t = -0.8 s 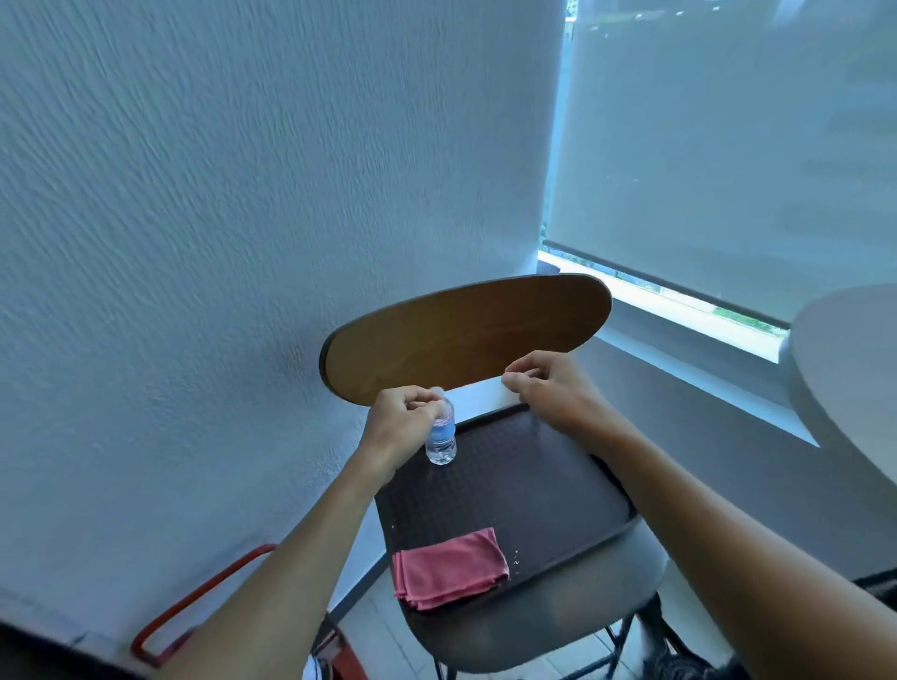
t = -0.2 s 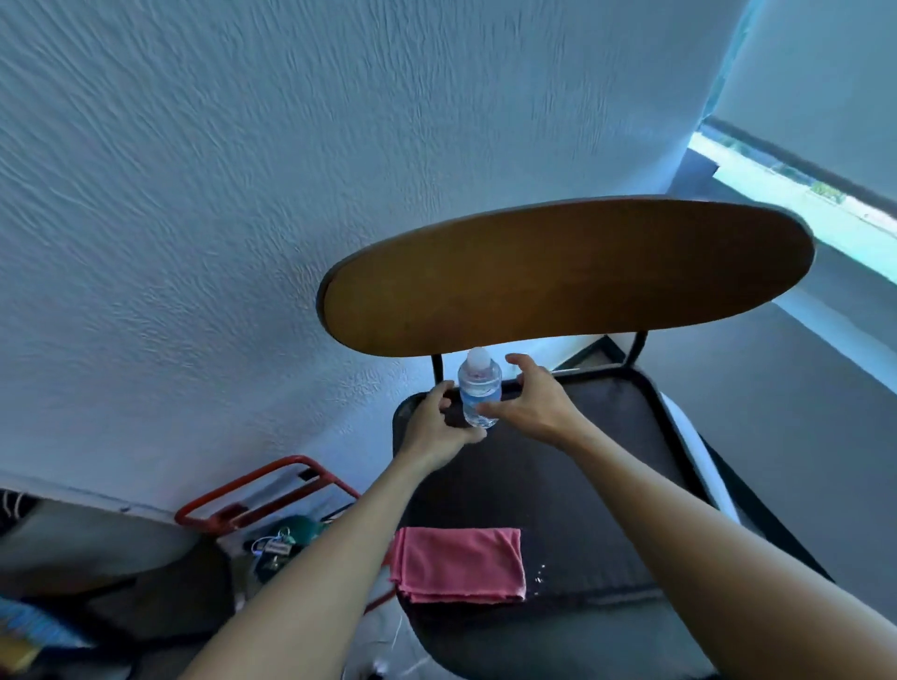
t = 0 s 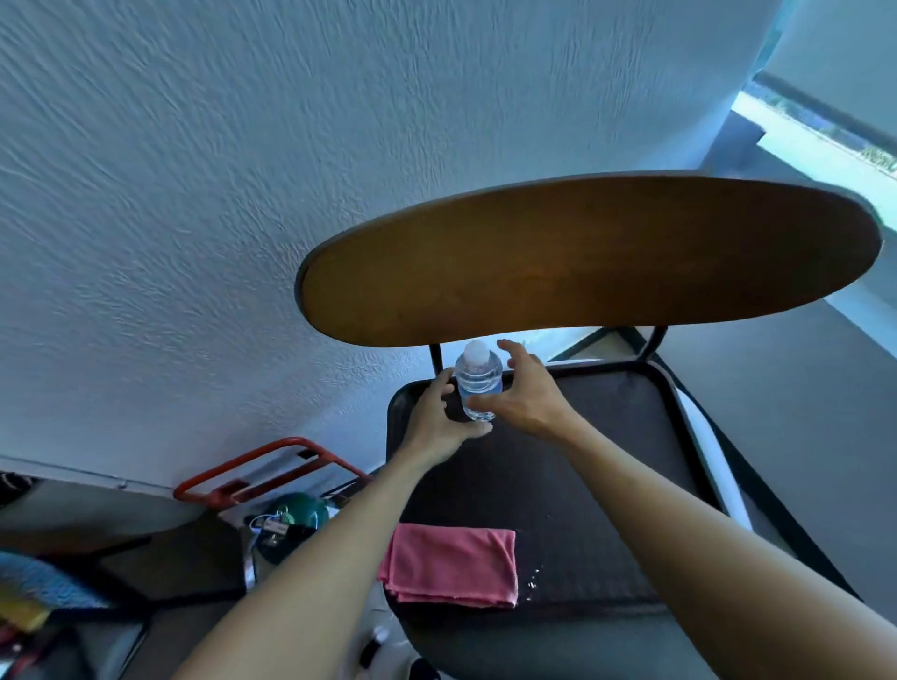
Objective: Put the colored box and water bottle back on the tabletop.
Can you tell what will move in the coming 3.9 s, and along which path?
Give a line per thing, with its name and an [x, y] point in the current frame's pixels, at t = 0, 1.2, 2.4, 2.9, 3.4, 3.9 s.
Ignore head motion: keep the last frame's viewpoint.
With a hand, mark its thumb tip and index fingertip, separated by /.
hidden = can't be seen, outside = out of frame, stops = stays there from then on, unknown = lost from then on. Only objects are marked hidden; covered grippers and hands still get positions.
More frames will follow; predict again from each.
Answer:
clear water bottle with pink and blue label: [478, 381] [526, 390] hidden hidden hidden hidden
left hand: [492, 427]/[457, 371] [546, 439]/[530, 379] unknown
right hand: [469, 403]/[500, 342] [501, 415]/[526, 365] unknown

